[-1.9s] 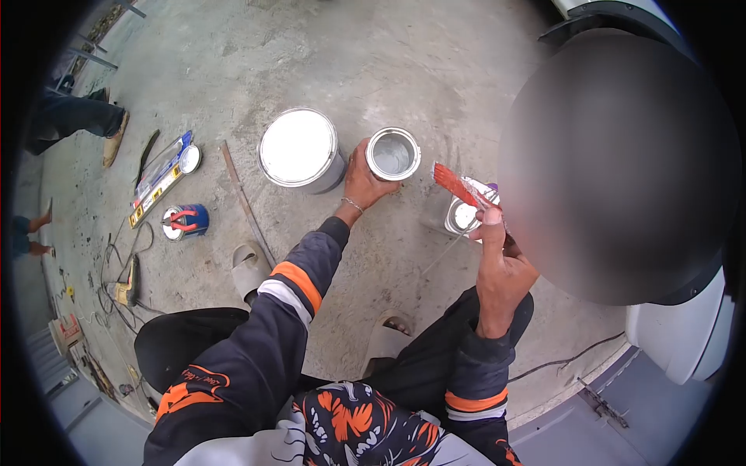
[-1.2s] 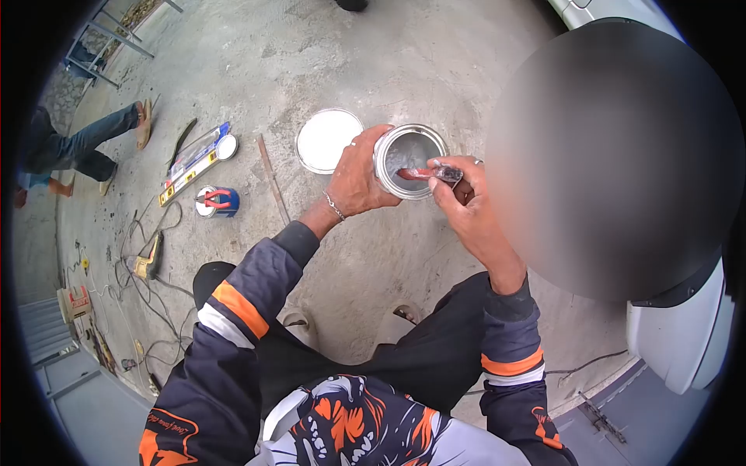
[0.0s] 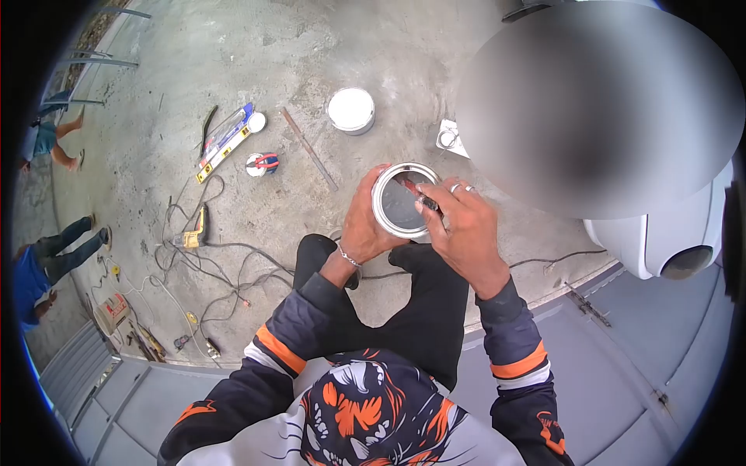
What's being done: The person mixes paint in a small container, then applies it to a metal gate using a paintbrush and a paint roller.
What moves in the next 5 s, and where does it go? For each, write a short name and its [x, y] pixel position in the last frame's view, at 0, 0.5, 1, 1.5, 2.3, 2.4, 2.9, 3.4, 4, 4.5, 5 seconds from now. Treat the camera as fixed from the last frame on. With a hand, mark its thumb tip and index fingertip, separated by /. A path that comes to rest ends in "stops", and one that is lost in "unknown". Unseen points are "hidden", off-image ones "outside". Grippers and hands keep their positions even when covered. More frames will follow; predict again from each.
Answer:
small open can of gray paint: [407, 200] [322, 371] [274, 443] [274, 441] [249, 430] [255, 430] [249, 422] [239, 425] [220, 436] [214, 430] [196, 432]
small red paintbrush: [420, 195] outside outside outside outside outside outside outside outside outside outside
left hand: [417, 233]/[386, 168] [352, 395]/[236, 314] [298, 448]/[211, 412] [298, 446]/[224, 416] [285, 442]/[195, 403] [288, 438]/[199, 405] [282, 435]/[195, 395] [278, 442]/[190, 397] [266, 455]/[172, 409] [252, 440]/[156, 403] [237, 444]/[148, 409]
right hand: [425, 207]/[425, 191] outside outside outside outside outside outside outside outside outside outside

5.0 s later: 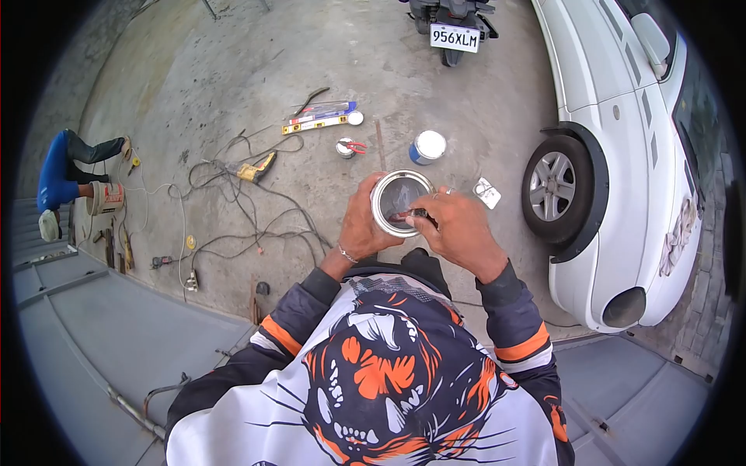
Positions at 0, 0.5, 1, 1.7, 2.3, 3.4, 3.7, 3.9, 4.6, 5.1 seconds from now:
small open can of gray paint: [403, 204] [381, 196] [378, 191] [298, 190] [192, 148] [138, 63] [118, 61] [109, 66] [81, 84] [65, 105]
small red paintbrush: [411, 214] [389, 206] [390, 191] [299, 191] [184, 143] [136, 50] [111, 53] [106, 56] [75, 77] [60, 102]
left hand: [408, 231]/[384, 174] [393, 225]/[355, 170] [401, 210]/[346, 174] [323, 203]/[263, 186] [214, 152]/[169, 151] [149, 59]/[126, 69] [128, 57]/[108, 69] [118, 61]/[100, 75] [87, 77]/[76, 91] [69, 102]/[60, 113]
right hand: [415, 221]/[417, 209] [392, 216]/[392, 203] [392, 198]/[387, 186] [303, 195]/[299, 185] [185, 148]/[181, 145] [137, 50]/[136, 50] [113, 52]/[111, 53] [107, 55]/[105, 57] [77, 74]/[75, 77] [60, 102]/[61, 102]

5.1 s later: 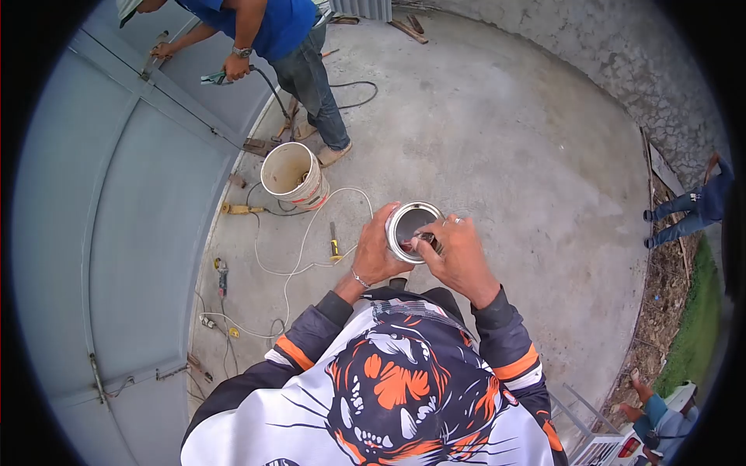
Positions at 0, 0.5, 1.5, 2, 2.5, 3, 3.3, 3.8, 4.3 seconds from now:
small open can of gray paint: [415, 233] [460, 72] outside outside outside outside outside outside outside
small red paintbrush: [421, 240] [469, 55] outside outside outside outside outside outside outside
left hand: [415, 257]/[395, 204] [467, 91]/[445, 55] outside outside outside outside outside outside outside
right hand: [418, 244]/[423, 239] [470, 61]/[469, 55] outside outside outside outside outside outside outside

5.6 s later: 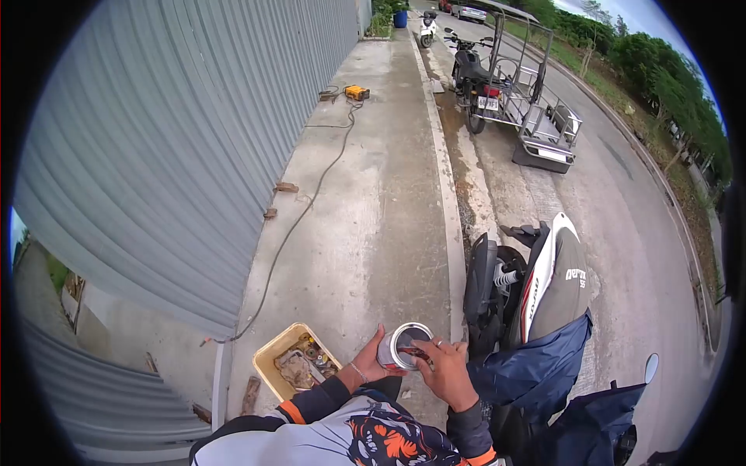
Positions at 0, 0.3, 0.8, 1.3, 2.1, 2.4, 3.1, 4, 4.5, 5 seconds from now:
small open can of gray paint: [406, 347] [421, 236] [428, 139] [414, 91] [404, 54] [403, 45] [405, 35] [395, 28] [389, 23] [384, 22]
small red paintbrush: [415, 352] [431, 214] [438, 109] [419, 70] [408, 41] [406, 32] [407, 25] [398, 19] [392, 16] [387, 16]
left hand: [379, 324]/[409, 336] [388, 217]/[420, 231] [402, 128]/[427, 137] [394, 84]/[412, 91] [390, 50]/[403, 55] [391, 42]/[402, 46] [395, 32]/[404, 36] [386, 26]/[394, 28] [382, 21]/[389, 23] [378, 20]/[384, 23]
right hand: [415, 361]/[416, 346] [425, 219]/[430, 214] [438, 110]/[437, 109] [419, 70]/[418, 70] [407, 41]/[406, 42] [406, 31]/[405, 32] [407, 24]/[407, 25] [397, 19]/[397, 20] [391, 15]/[391, 16] [387, 15]/[386, 16]

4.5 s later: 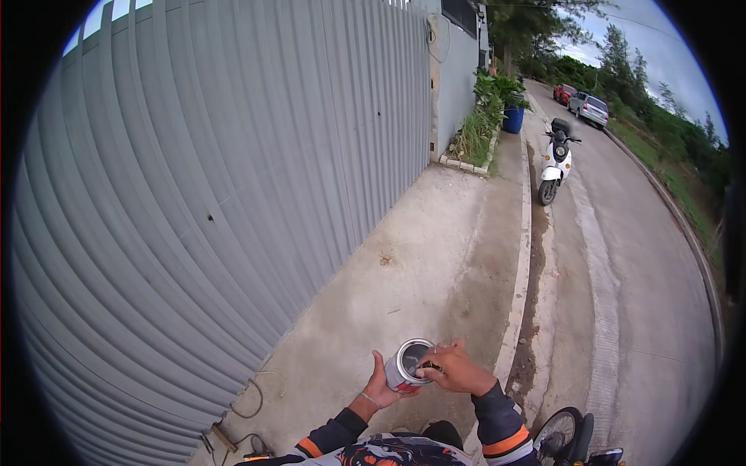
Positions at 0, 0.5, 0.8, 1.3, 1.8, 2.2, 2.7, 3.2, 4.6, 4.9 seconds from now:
small open can of gray paint: [410, 365] [429, 268] [437, 227] [441, 187] [432, 163] [432, 155] [431, 157] [423, 171] [337, 219] [316, 232]
small red paintbrush: [428, 366] [447, 247] [449, 204] [448, 165] [440, 144] [440, 135] [440, 136] [430, 147] [339, 187] [309, 201]
left hand: [373, 350]/[413, 355] [401, 258]/[429, 264] [413, 218]/[437, 225] [421, 180]/[440, 187] [415, 159]/[431, 164] [420, 154]/[431, 155] [420, 159]/[427, 158] [413, 176]/[415, 176] [321, 230]/[329, 220] [300, 249]/[307, 238]
right hand: [420, 372]/[420, 366] [446, 251]/[444, 251] [447, 205]/[444, 205] [446, 166]/[443, 166] [440, 145]/[438, 146] [441, 136]/[438, 137] [442, 137]/[439, 138] [433, 149]/[429, 151] [343, 186]/[339, 191] [314, 200]/[308, 203]

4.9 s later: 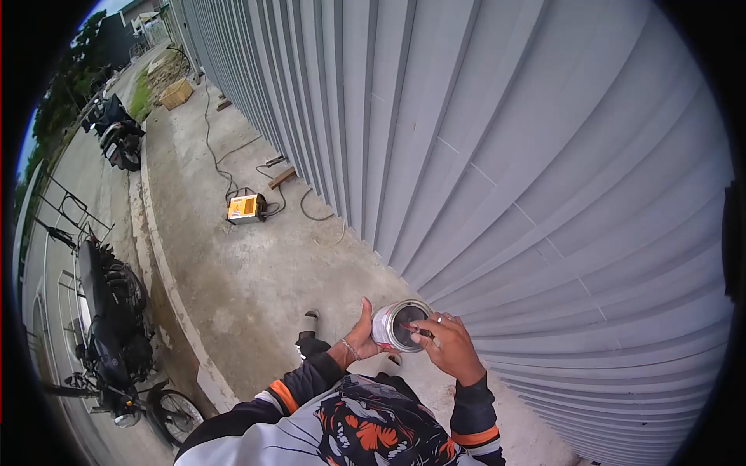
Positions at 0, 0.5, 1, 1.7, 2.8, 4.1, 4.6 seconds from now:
small open can of gray paint: [403, 326] [331, 259] [300, 242] [291, 248] [288, 250] [271, 252] [303, 310]
small red paintbrush: [417, 330] [312, 237] [278, 220] [277, 229] [273, 218] [247, 227] [284, 320]
left hand: [361, 297]/[402, 309] [306, 221]/[339, 246] [283, 212]/[311, 232] [274, 216]/[302, 234] [270, 215]/[298, 235] [250, 219]/[281, 235] [284, 264]/[319, 289]
right hand: [412, 340]/[415, 327] [304, 241]/[313, 235] [272, 223]/[279, 219] [269, 231]/[278, 227] [266, 220]/[274, 218] [242, 233]/[250, 227] [274, 321]/[285, 314]

